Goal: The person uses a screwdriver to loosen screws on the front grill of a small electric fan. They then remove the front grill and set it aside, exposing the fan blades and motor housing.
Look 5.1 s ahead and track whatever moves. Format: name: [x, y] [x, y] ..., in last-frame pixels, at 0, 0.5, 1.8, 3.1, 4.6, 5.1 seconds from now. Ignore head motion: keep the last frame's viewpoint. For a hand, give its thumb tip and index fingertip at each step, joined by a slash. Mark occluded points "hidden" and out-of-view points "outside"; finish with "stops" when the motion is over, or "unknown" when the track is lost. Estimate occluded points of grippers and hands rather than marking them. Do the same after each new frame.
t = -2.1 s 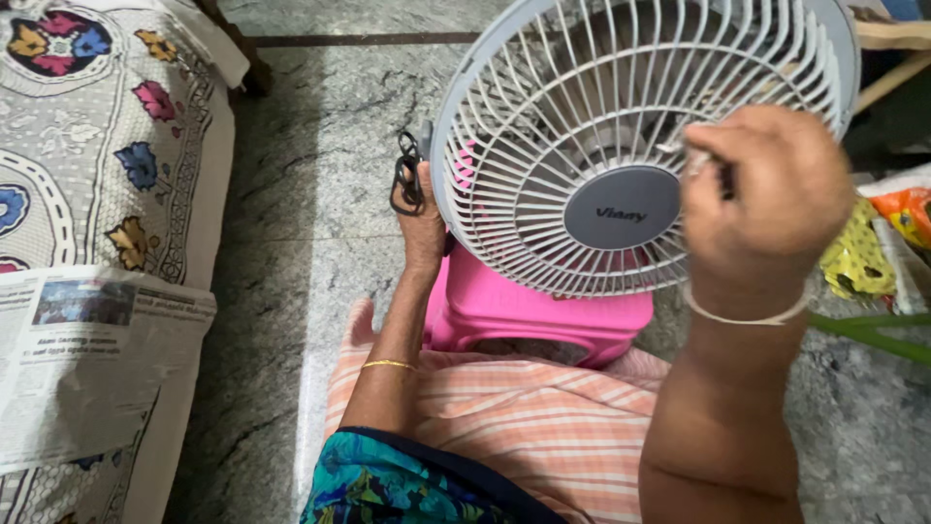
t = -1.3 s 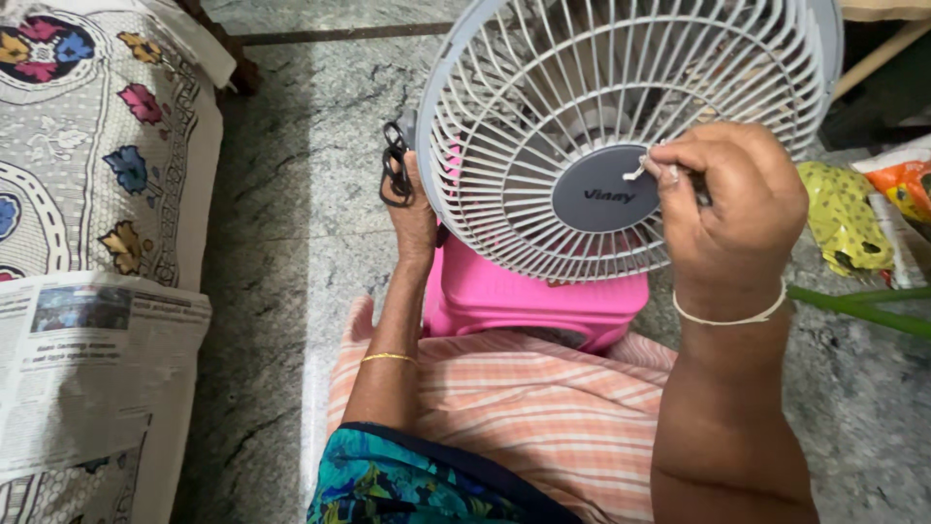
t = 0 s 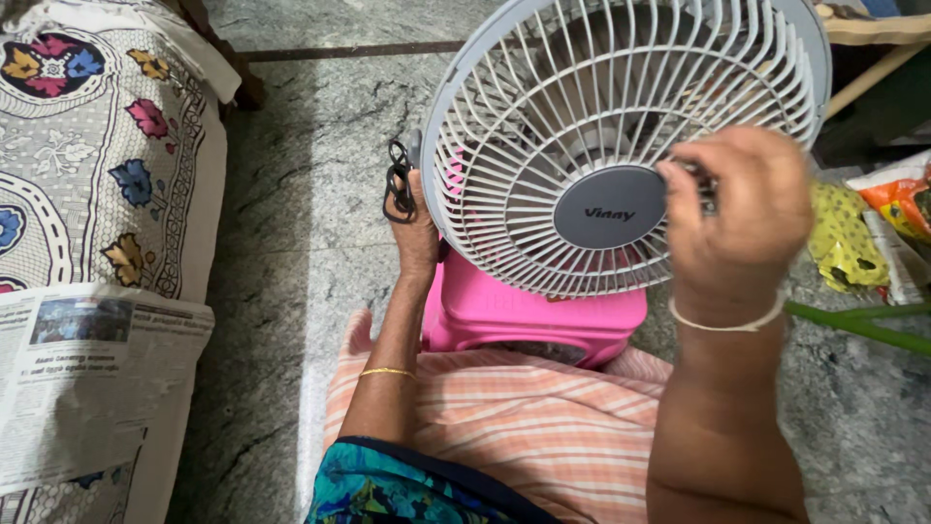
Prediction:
grey electric table fan: [620, 153] [618, 150] [656, 137] [634, 144] [625, 150] [623, 145]
black power cord: [399, 183] [378, 193] hidden hidden hidden hidden
small white crumpled scrap: [681, 166] hidden hidden [834, 70] hidden [809, 96]
left hand: [416, 175]/[426, 178] [389, 173]/[407, 173] [539, 119]/[511, 42] [595, 133]/[564, 40] [587, 131]/[561, 43] [581, 126]/[559, 52]
right hand: [666, 166]/[691, 157] [697, 125]/[677, 122] [640, 145]/[614, 128] [843, 80]/[845, 62] [733, 132]/[712, 117] [811, 108]/[823, 98]

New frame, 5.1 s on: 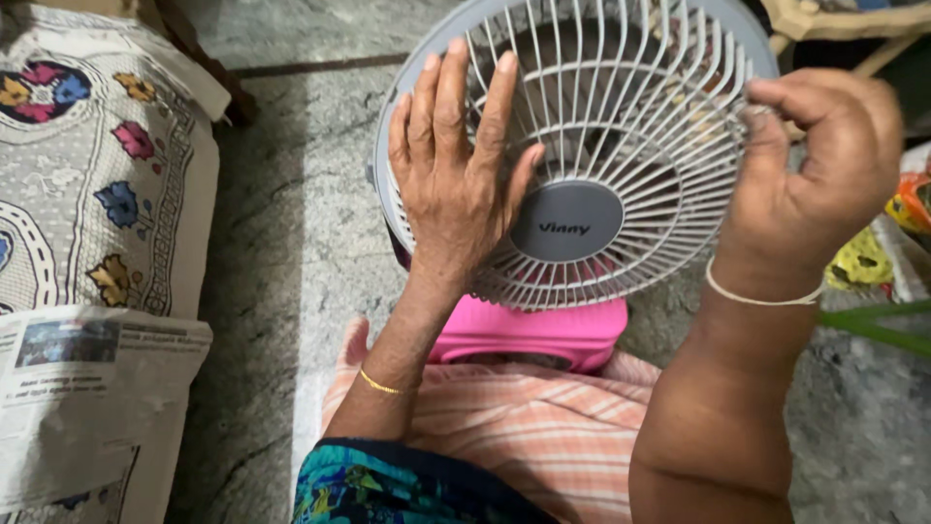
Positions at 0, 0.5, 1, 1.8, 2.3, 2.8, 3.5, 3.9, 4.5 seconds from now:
yellow-handled screwdriver: hidden hidden hidden [548, 344] [791, 143] [831, 137] [850, 129] [840, 150] [833, 147]
small white crumpled scrap: [748, 115] [717, 218] hidden hidden [767, 211] [822, 187] [830, 189] hidden hidden
left hand: [537, 146]/[505, 78] [539, 151]/[514, 96] [541, 151]/[512, 128] [544, 152]/[523, 89] [541, 149]/[519, 80] [544, 153]/[518, 86] stops
right hand: [751, 125]/[759, 116] [742, 206]/[732, 210] [573, 327]/[582, 316] [553, 344]/[555, 332] [794, 155]/[787, 151] [850, 121]/[839, 137] [844, 112]/[846, 124] [802, 139]/[819, 143] [780, 137]/[805, 136]

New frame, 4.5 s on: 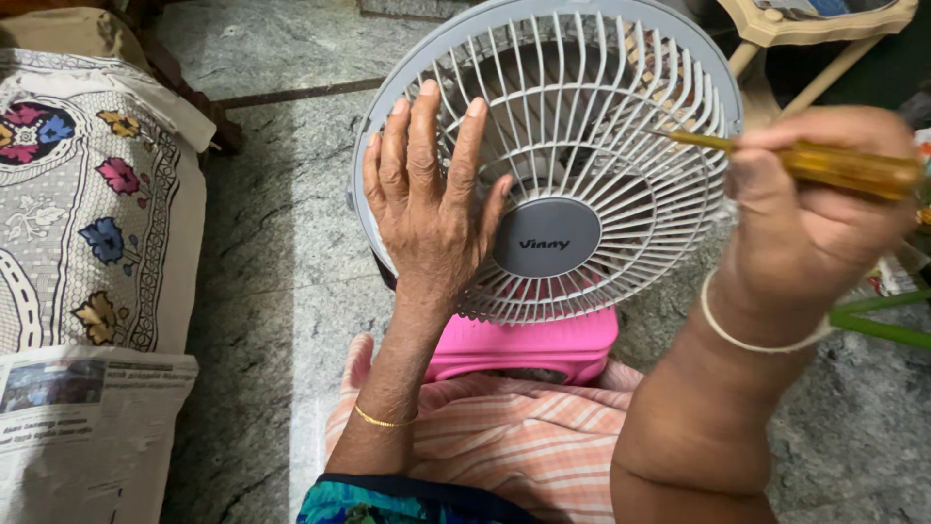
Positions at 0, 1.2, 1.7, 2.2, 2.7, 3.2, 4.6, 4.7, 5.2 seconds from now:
grey electric table fan: [548, 179] [545, 172] [542, 176] [541, 171] [541, 170] [526, 169] stops
yellow-handled screwdriver: [786, 154] [712, 136] [652, 174] [754, 139] [741, 140] [593, 243] [384, 212] [370, 202] [456, 253]
left hand: [510, 170]/[478, 109] [512, 170]/[480, 106] [514, 174]/[481, 107] [512, 171]/[481, 106] [500, 166]/[481, 104] [577, 266]/[578, 195] [418, 212]/[407, 203] [409, 199]/[396, 195] [509, 246]/[482, 228]
right hand: [733, 146]/[759, 144] [678, 133]/[698, 130] [621, 172]/[634, 168] [724, 134]/[738, 134] [684, 138]/[704, 136] [568, 269]/[573, 227] [646, 124]/[658, 84] [639, 129]/[652, 83] [624, 128]/[650, 78]

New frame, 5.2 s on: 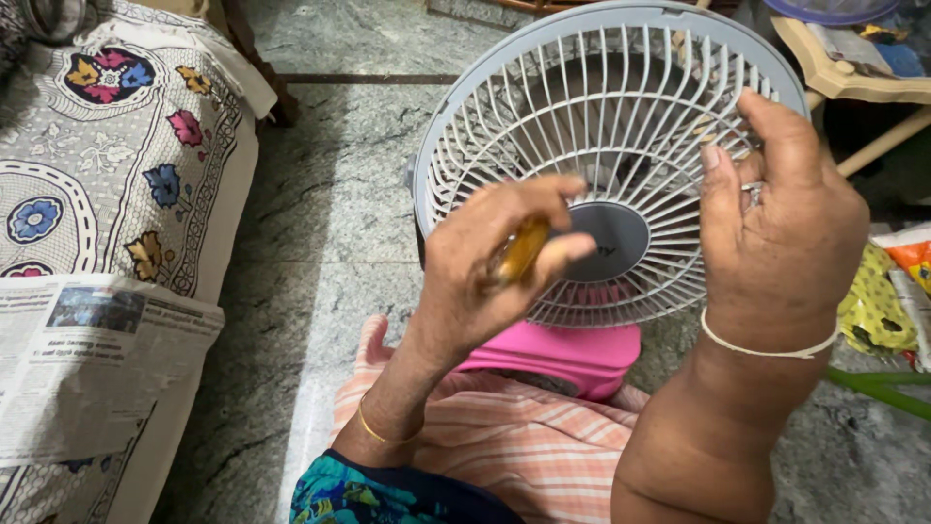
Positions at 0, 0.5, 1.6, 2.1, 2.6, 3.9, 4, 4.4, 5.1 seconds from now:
yellow-handled screwdriver: [531, 240] [517, 195] [451, 238] [536, 261] [548, 288] [519, 326] [520, 327] [558, 327] [629, 239]
left hand: [582, 242]/[560, 221] [525, 188]/[533, 194] [479, 214]/[472, 196] [547, 307]/[543, 290] [556, 337]/[558, 320] [548, 317]/[539, 284] [550, 321]/[543, 283] [562, 320]/[560, 289] [528, 256]/[514, 231]
right hand: [712, 151]/[749, 107] [711, 153]/[746, 107] [729, 156]/[752, 105] [732, 161]/[755, 112] [737, 169]/[750, 116] [513, 366]/[506, 331] [512, 361]/[509, 332] [539, 335]/[545, 311] [637, 237]/[657, 242]

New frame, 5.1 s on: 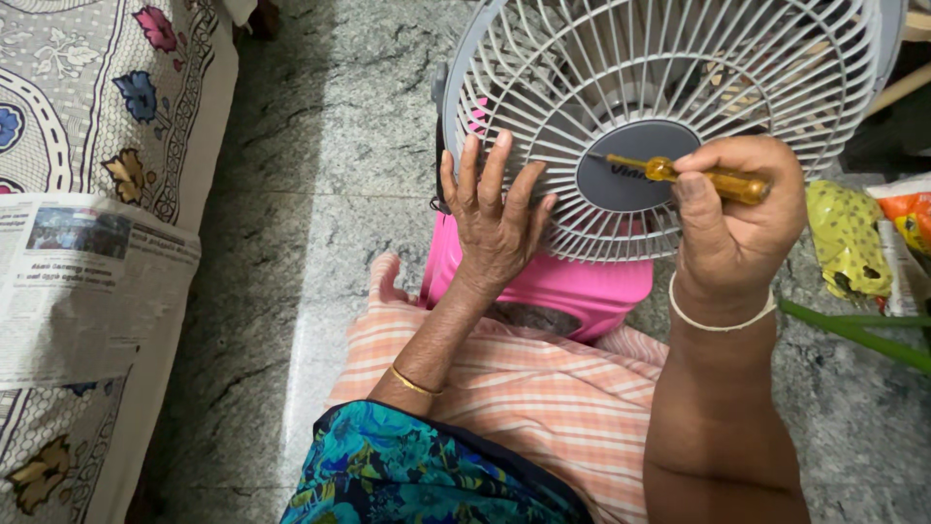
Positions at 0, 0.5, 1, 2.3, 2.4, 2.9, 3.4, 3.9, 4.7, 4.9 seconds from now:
grey electric table fan: [655, 109] [657, 113] [655, 116] [657, 118] [657, 118] [647, 129] [640, 127] [639, 116] stops
yellow-handled screwdriver: [676, 172] [714, 171] [700, 184] [791, 213] [774, 228] [679, 267] [595, 284] [664, 194] [626, 221] [596, 245]
right hand: [688, 169]/[707, 175] [722, 179]/[761, 172] [686, 192]/[717, 189] [768, 216]/[808, 208] [752, 227]/[787, 220] [642, 267]/[670, 272] [576, 282]/[596, 282] [643, 204]/[675, 199] [604, 222]/[632, 215] [569, 251]/[592, 247]

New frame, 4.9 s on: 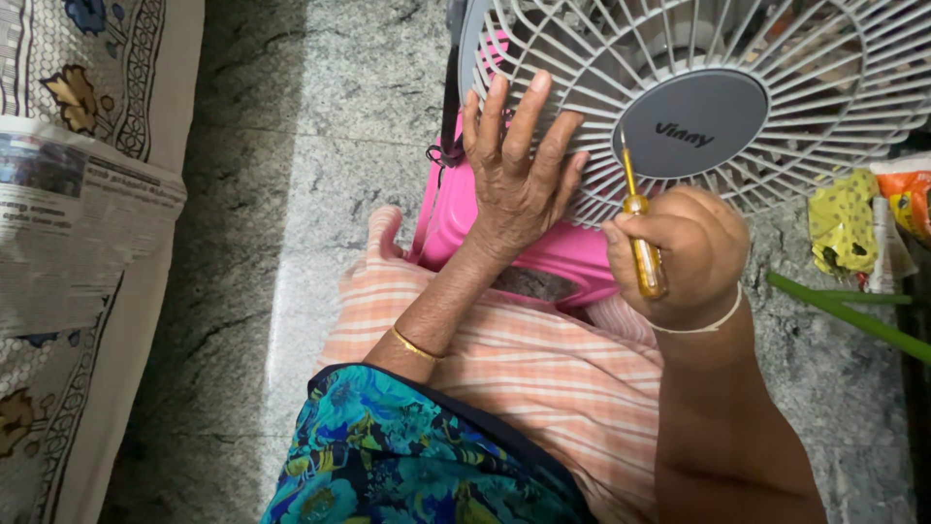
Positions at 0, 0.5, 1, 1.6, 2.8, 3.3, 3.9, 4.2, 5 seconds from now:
grey electric table fan: [706, 70] [705, 86] [709, 85] [731, 66] [731, 66] [731, 66] [737, 65] [730, 76] [734, 74]
yellow-handled screwdriver: [639, 218] [664, 251] [791, 241] [871, 182] [501, 224] [502, 227] [812, 126] [823, 100] outside
left hand: [582, 149]/[574, 112] [582, 151]/[575, 117] [581, 149]/[575, 115] [597, 169]/[590, 141] [452, 195]/[480, 177] [450, 223]/[485, 204] [598, 147]/[595, 90] [603, 136]/[587, 97] [600, 141]/[584, 101]
right hand: [604, 222]/[636, 221] [632, 249]/[664, 249] [786, 240]/[795, 244] [908, 173]/[870, 187] [534, 248]/[518, 173] [585, 256]/[574, 210] [786, 137]/[797, 126] [811, 98]/[830, 105] outside

